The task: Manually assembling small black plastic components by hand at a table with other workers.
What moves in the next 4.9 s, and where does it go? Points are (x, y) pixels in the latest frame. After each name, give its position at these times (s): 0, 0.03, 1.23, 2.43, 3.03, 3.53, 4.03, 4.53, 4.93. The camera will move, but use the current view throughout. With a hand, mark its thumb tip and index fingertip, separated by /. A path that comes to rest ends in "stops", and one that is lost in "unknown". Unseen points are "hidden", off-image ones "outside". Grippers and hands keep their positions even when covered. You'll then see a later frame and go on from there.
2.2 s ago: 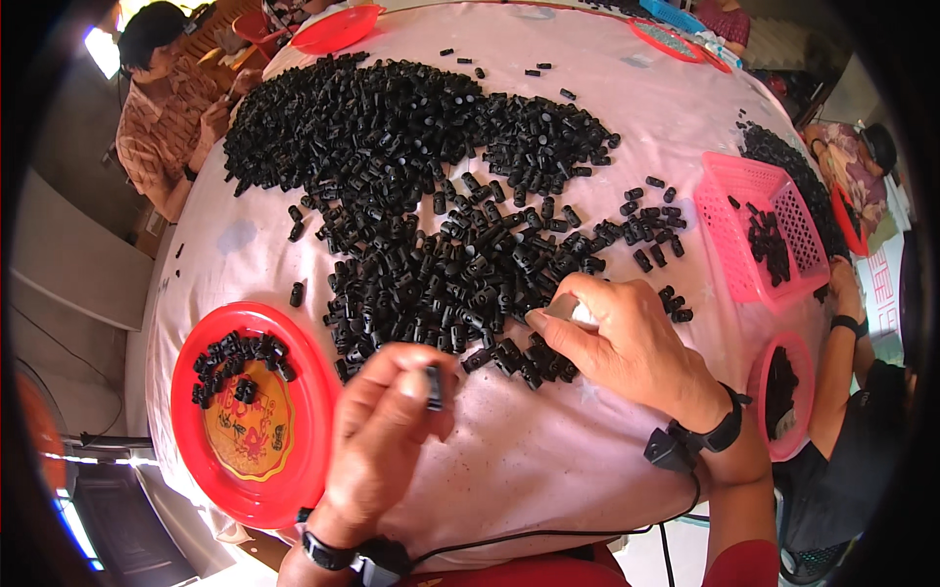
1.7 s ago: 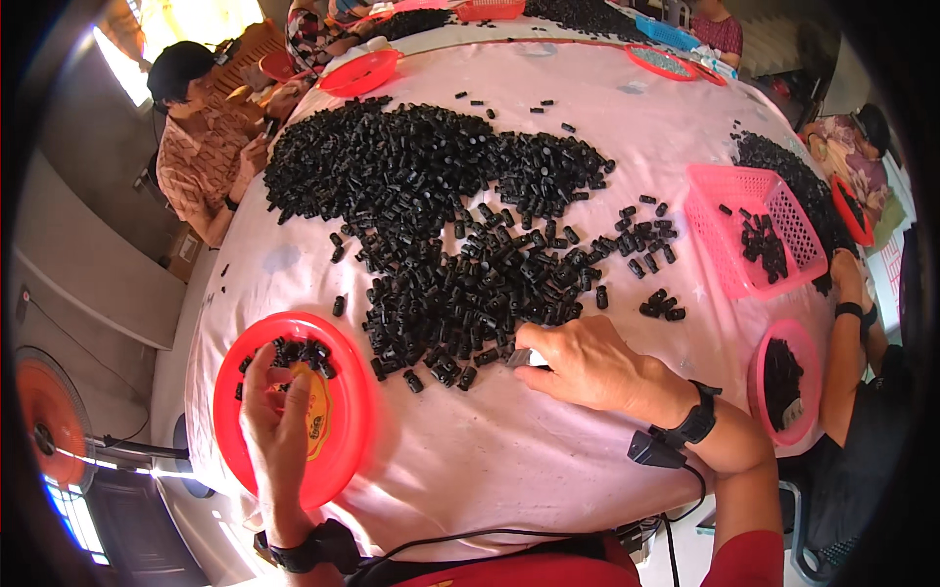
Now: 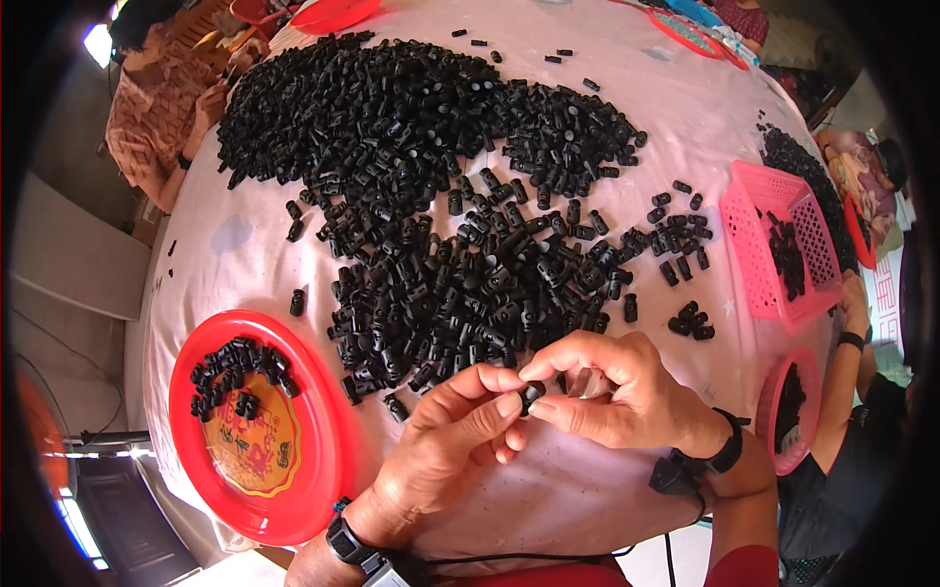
small metal blade with white handle: (582, 383) (586, 382) (574, 398) (559, 398) (556, 400) (557, 401) (556, 401) (575, 412) (575, 421)
left hand: (501, 392)/(524, 380) (502, 392)/(523, 380) (506, 398)/(529, 383) (516, 401)/(539, 382) (514, 403)/(535, 385) (517, 404)/(536, 394) (514, 404)/(535, 386) (508, 403)/(528, 385) (495, 395)/(520, 381)
right hand: (547, 404)/(536, 371) (548, 403)/(536, 369) (531, 449)/(554, 385) (522, 441)/(580, 398) (524, 434)/(581, 399) (524, 438)/(581, 398) (523, 438)/(582, 397) (534, 438)/(548, 384) (551, 427)/(542, 389)

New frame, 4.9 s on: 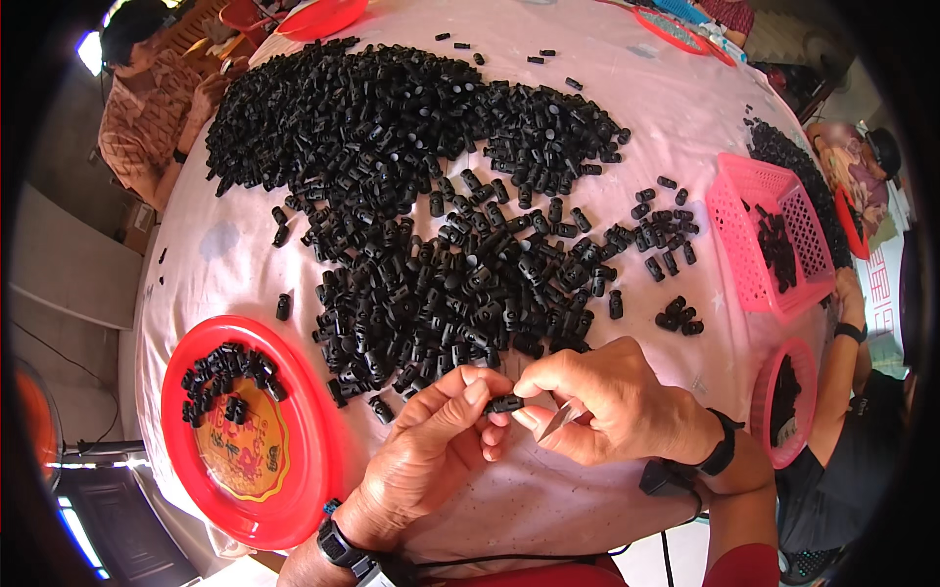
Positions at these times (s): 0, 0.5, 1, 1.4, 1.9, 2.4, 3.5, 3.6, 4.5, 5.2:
small metal blade with white handle: (560, 418) (555, 409) (547, 396) (544, 395) (541, 395) (540, 397) (541, 398) (540, 398) (541, 406) (562, 406)
left hand: (477, 394)/(502, 379) (486, 398)/(511, 373) (497, 403)/(529, 375) (498, 402)/(528, 375) (496, 403)/(518, 375) (497, 404)/(519, 377) (499, 405)/(518, 380) (496, 406)/(516, 381) (500, 403)/(516, 378) (476, 392)/(504, 367)
right hand: (536, 425)/(524, 387) (519, 435)/(539, 392) (509, 446)/(557, 387) (506, 440)/(560, 389) (505, 435)/(571, 395) (504, 437)/(571, 395) (505, 444)/(564, 395) (506, 441)/(566, 394) (505, 446)/(565, 403) (530, 422)/(537, 378)

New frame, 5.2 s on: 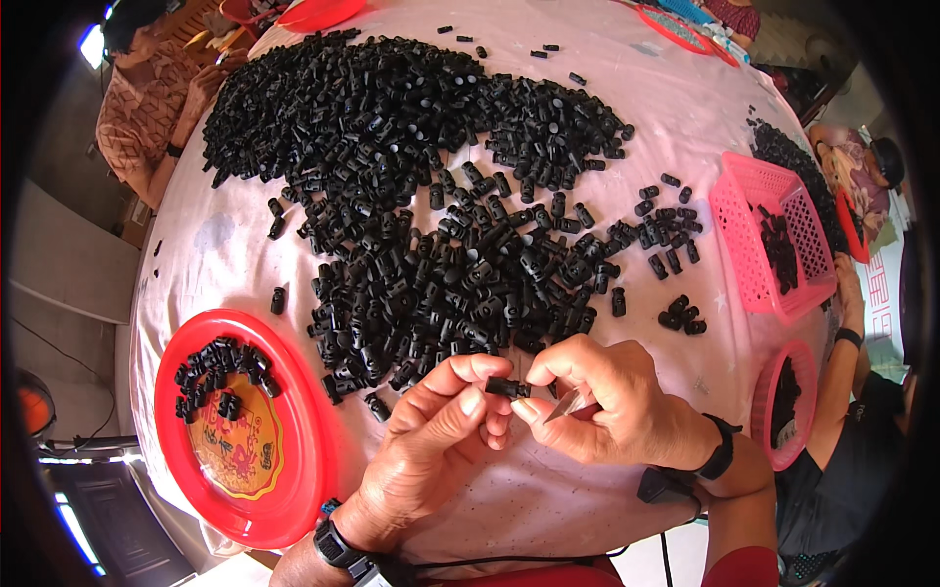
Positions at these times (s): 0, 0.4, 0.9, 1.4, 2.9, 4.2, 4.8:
small metal blade with white handle: (564, 405) (556, 404) (544, 392) (541, 396) stops
black plastic cord lock: (508, 387) (504, 397) (509, 404) stops
left hand: (475, 390)/(504, 365) (485, 396)/(508, 366) (497, 399)/(520, 375) stops
right hand: (530, 421)/(538, 376) (510, 444)/(543, 390) (503, 447)/(552, 381) (505, 443)/(562, 391) (505, 442)/(557, 397) (503, 445)/(564, 398) (505, 452)/(561, 397)

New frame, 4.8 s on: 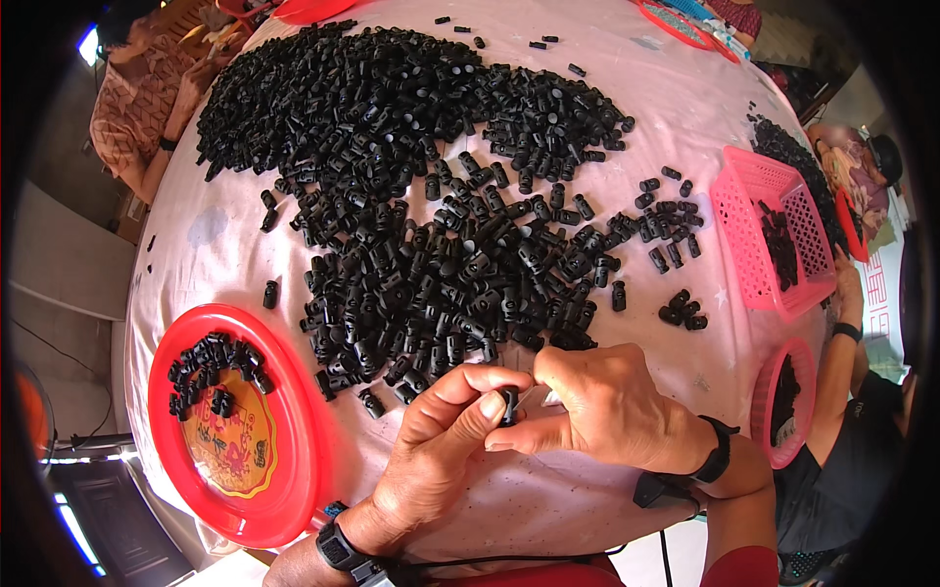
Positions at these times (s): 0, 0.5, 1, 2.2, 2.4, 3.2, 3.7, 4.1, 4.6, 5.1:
small metal blade with white handle: (538, 396) (545, 414) (566, 393) (545, 393) (545, 392) (539, 397) (553, 414) (575, 386) (579, 407) (567, 449)
black plastic cord lock: (508, 405) (496, 401) (504, 384) (509, 402) (509, 403) (512, 403) (509, 407) (509, 395) (507, 388) (506, 388)
left hand: (500, 397)/(523, 377) (477, 385)/(496, 356) (472, 386)/(502, 363) (491, 393)/(524, 371) (489, 396)/(522, 374) (498, 397)/(523, 376) (490, 394)/(511, 371) (487, 394)/(509, 363) (477, 390)/(509, 366) (490, 391)/(517, 371)
right hand: (503, 450)/(560, 393) (521, 436)/(494, 356) (525, 417)/(533, 368) (504, 443)/(552, 389) (504, 443)/(555, 386) (501, 442)/(560, 395) (521, 432)/(498, 370) (528, 406)/(531, 366) (519, 419)/(531, 388) (521, 420)/(514, 390)

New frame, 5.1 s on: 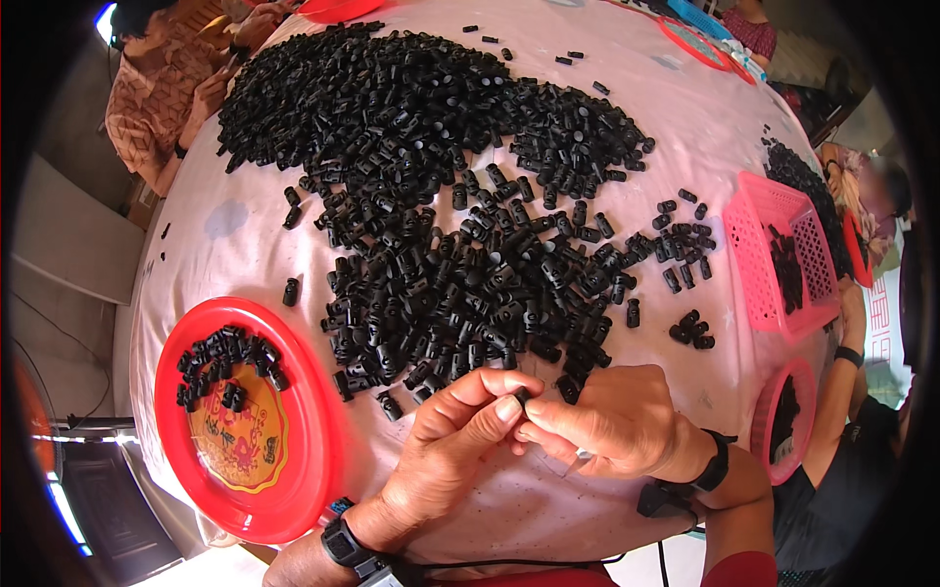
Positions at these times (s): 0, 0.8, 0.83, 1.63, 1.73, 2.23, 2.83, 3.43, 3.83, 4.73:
small metal blade with white handle: (580, 459) (542, 394) (542, 388) (572, 380) (584, 381) (591, 398) (585, 402) (589, 411) (573, 412) (562, 411)
black plastic cord lock: (521, 399) (245, 398) (237, 397) (257, 386) stops
black plastic cord lock: hidden hidden hidden (508, 388) (510, 372) (519, 392) (528, 414) stops
left hand: (509, 402)/(534, 383) (244, 421)/(241, 394) (235, 422)/(228, 393) (501, 393)/(520, 381) (489, 368)/(523, 361) (500, 393)/(529, 386) (505, 407)/(529, 401) (515, 416)/(540, 394) (506, 414)/(525, 386) (518, 418)/(535, 392)
right hand: (536, 431)/(534, 402) (535, 404)/(540, 383) (534, 398)/(538, 378) (551, 393)/(559, 372) (553, 393)/(552, 368) (549, 411)/(539, 367) (546, 424)/(528, 388) (542, 426)/(519, 388) (523, 459)/(563, 404) (517, 460)/(572, 411)

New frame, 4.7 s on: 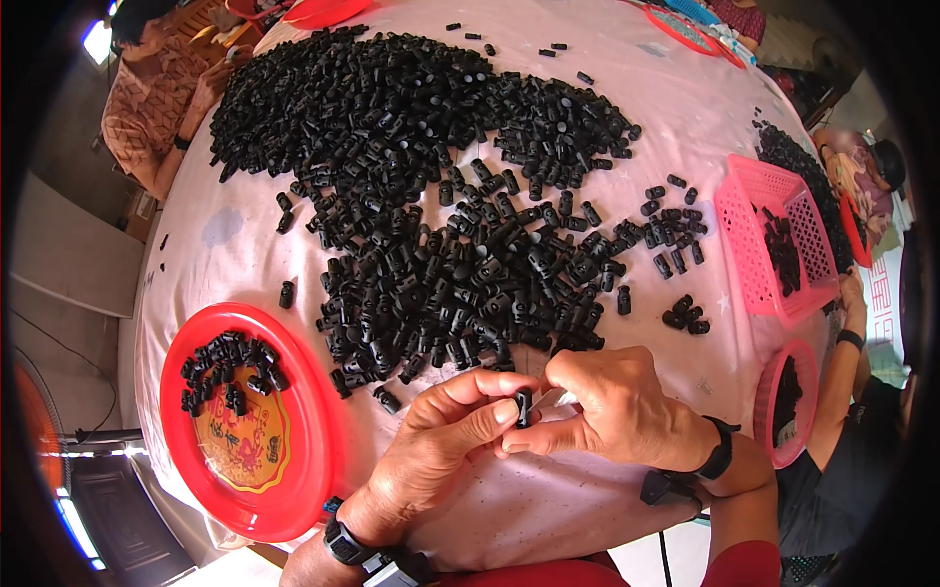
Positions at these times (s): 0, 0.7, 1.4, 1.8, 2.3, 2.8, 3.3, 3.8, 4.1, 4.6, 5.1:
small metal blade with white handle: (555, 398) (553, 404) (553, 404) (553, 403) (564, 413) (577, 403) (561, 402) (552, 401) (548, 413) (567, 355) (560, 361)
black plastic cord lock: (523, 408) (524, 411) (523, 412) (523, 412) (516, 410) (517, 387) (519, 409) (521, 413) (518, 413) (233, 393) hidden
left hand: (511, 405)/(527, 379) (512, 410)/(532, 386) (511, 414)/(526, 388) (512, 412)/(529, 387) (504, 404)/(522, 378) (488, 389)/(513, 364) (503, 406)/(526, 386) (512, 404)/(537, 382) (509, 406)/(532, 388) (213, 403)/(228, 375) (429, 432)/(424, 397)
right hand: (513, 448)/(566, 398) (512, 452)/(557, 399) (514, 452)/(570, 405) (514, 450)/(566, 403) (518, 453)/(555, 401) (535, 418)/(539, 375) (517, 451)/(557, 395) (512, 451)/(560, 394) (512, 457)/(538, 379) (547, 368)/(580, 347) (554, 379)/(578, 362)

